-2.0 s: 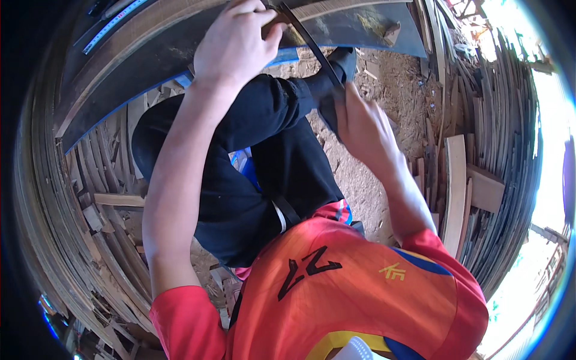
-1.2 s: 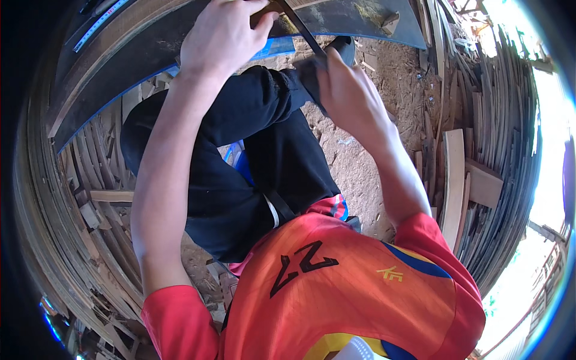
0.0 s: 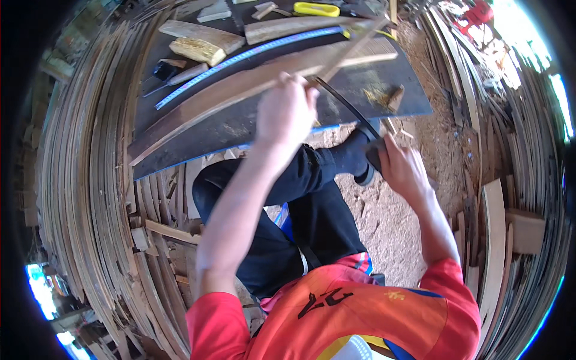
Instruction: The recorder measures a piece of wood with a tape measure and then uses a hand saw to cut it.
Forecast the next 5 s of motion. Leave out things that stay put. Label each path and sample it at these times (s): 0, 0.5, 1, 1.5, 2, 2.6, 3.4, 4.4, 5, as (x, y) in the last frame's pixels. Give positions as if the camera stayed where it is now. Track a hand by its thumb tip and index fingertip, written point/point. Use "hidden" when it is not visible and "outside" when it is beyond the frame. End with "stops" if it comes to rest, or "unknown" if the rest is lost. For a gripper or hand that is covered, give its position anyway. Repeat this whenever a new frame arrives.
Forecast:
black-handled hand saw: (363, 124) (372, 134) (374, 134) (372, 132) (374, 127) (376, 126) (376, 135) (371, 135) (369, 133)
thin wooden strip: (335, 63) (336, 84) stops
left hand: (312, 90)/(301, 87) (262, 109)/(264, 98) (273, 98)/(276, 91) (275, 96)/(274, 95) (284, 98)/(275, 100) (251, 86)/(246, 86) (179, 60)/(177, 59) (246, 53)/(247, 51) (241, 58)/(241, 51)
right hand: (380, 149)/(384, 138) (391, 157)/(393, 150) (392, 155)/(395, 150) (391, 154)/(391, 144) (391, 148)/(391, 136) (394, 148)/(393, 134) (393, 154)/(392, 141) (389, 156)/(388, 143) (387, 156)/(387, 143)

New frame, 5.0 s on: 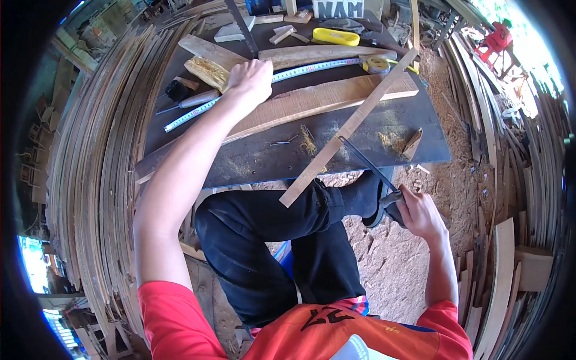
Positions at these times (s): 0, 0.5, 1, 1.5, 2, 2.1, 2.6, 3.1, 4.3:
left hand: (257, 85)/(258, 78) (188, 85)/(185, 76) (175, 76)/(170, 78) (282, 136)/(285, 129) (283, 134)/(279, 128) (284, 130)/(278, 127) (274, 133)/(279, 125) (290, 134)/(297, 124) (169, 77)/(164, 75)

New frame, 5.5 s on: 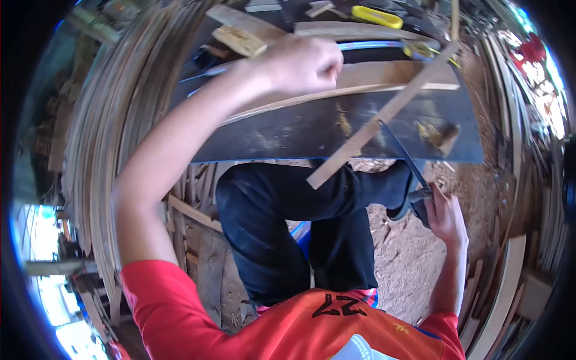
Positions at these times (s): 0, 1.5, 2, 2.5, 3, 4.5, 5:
black-handled hand saw: (416, 173) (380, 175) (386, 181) (387, 186) (372, 163) (374, 170) (383, 190)
thin wooden strip: (389, 112) (381, 116) (378, 119) (378, 121) (379, 122) (398, 120) (391, 121)
left hand: (323, 72)/(320, 66) (337, 140)/(329, 132) (340, 140)/(331, 131) (341, 140)/(331, 131) (344, 140)/(335, 131) (346, 142)/(335, 135) (350, 145)/(337, 137)
right hand: (427, 198)/(429, 186) (385, 202)/(397, 196) (387, 207)/(399, 198) (383, 209)/(394, 201) (375, 191)/(387, 188) (374, 191)/(387, 188) (384, 209)/(395, 208)

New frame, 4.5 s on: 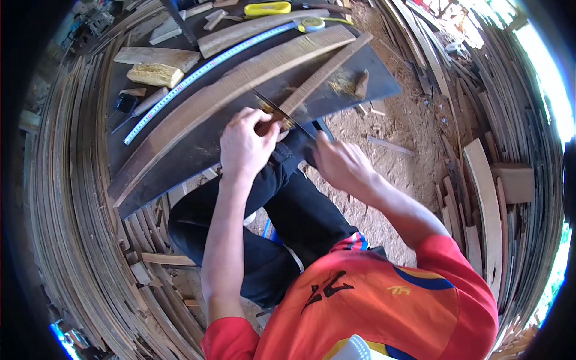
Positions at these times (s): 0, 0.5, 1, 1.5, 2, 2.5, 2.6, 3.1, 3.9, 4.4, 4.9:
black-handled hand saw: (308, 135) (324, 148) (314, 128) (331, 147) (317, 132) (324, 142) (326, 139) (316, 123) (325, 131) (317, 130) (318, 136)
thin wooden strip: (311, 85) (306, 87) (305, 90) (303, 91) (304, 90) (303, 91) (303, 89) (302, 92) (294, 98) (304, 83) (303, 88)
left hand: (275, 121)/(264, 119) (279, 123)/(266, 121) (279, 118)/(267, 116) (277, 118)/(267, 116) (279, 116)/(266, 114) (278, 119)/(266, 115) (279, 118)/(266, 114) (276, 116)/(265, 111) (276, 117)/(266, 113) (275, 111)/(263, 106) (274, 115)/(261, 110)
right hand: (316, 152)/(326, 145) (331, 163)/(341, 158) (327, 150)/(335, 145) (337, 160)/(344, 156) (326, 150)/(335, 145) (333, 161)/(342, 156) (333, 156)/(341, 151) (324, 142)/(332, 140) (333, 145)/(337, 143) (324, 143)/(334, 142) (324, 150)/(334, 148)

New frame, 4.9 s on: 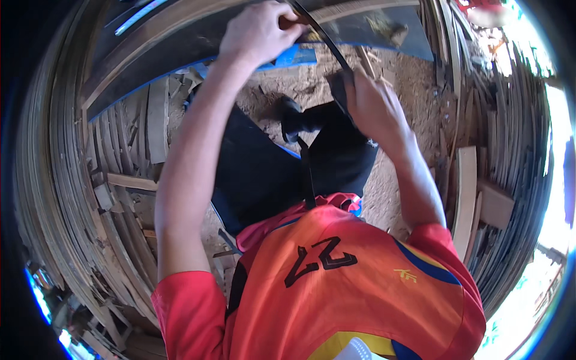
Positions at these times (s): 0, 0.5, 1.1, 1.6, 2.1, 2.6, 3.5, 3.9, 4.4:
black-handled hand saw: (342, 63) (336, 63) (334, 58) (342, 76) (342, 60) (347, 74) (334, 61) (346, 50) (348, 40)
thin wooden strip: (344, 10) (343, 15) (329, 19) (312, 25) (327, 19) (341, 13) (348, 10) outside (338, 1)
left hand: (301, 25)/(287, 18) (302, 29)/(288, 22) (301, 26)/(287, 21) (304, 28)/(290, 22) (301, 25)/(287, 18) (303, 29)/(290, 25) (302, 28)/(290, 21) (307, 21)/(296, 12) (291, 27)/(268, 31)
right hand: (344, 79)/(355, 82) (341, 85)/(352, 84) (335, 80)/(346, 78) (344, 91)/(353, 91) (346, 82)/(356, 84) (349, 88)/(358, 90) (346, 82)/(358, 78) (352, 74)/(365, 73) (356, 67)/(365, 62)

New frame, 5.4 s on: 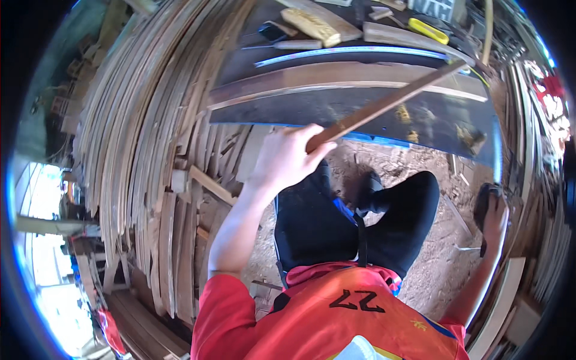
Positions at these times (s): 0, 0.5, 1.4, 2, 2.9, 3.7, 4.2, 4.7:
black-handled hand saw: (493, 184) (491, 143) (494, 127) (514, 157) (430, 71) (461, 98) (506, 133) (448, 139)
thin wooden strip: (383, 105) (383, 117) (370, 129) (362, 126) (316, 108) (334, 104) (406, 102) (429, 98)
left hand: (333, 147)/(320, 134) (331, 158)/(318, 150) (330, 161)/(317, 151) (319, 160)/(308, 149) (251, 183)/(241, 174) (277, 166)/(265, 156) (363, 133)/(352, 121) (395, 122)/(381, 106)
right hand: (490, 195)/(494, 188) (479, 139)/(483, 139) (487, 130)/(490, 130) (506, 159)/(508, 151) (433, 92)/(435, 72) (465, 127)/(461, 103) (500, 136)/(500, 142) (453, 139)/(445, 149)

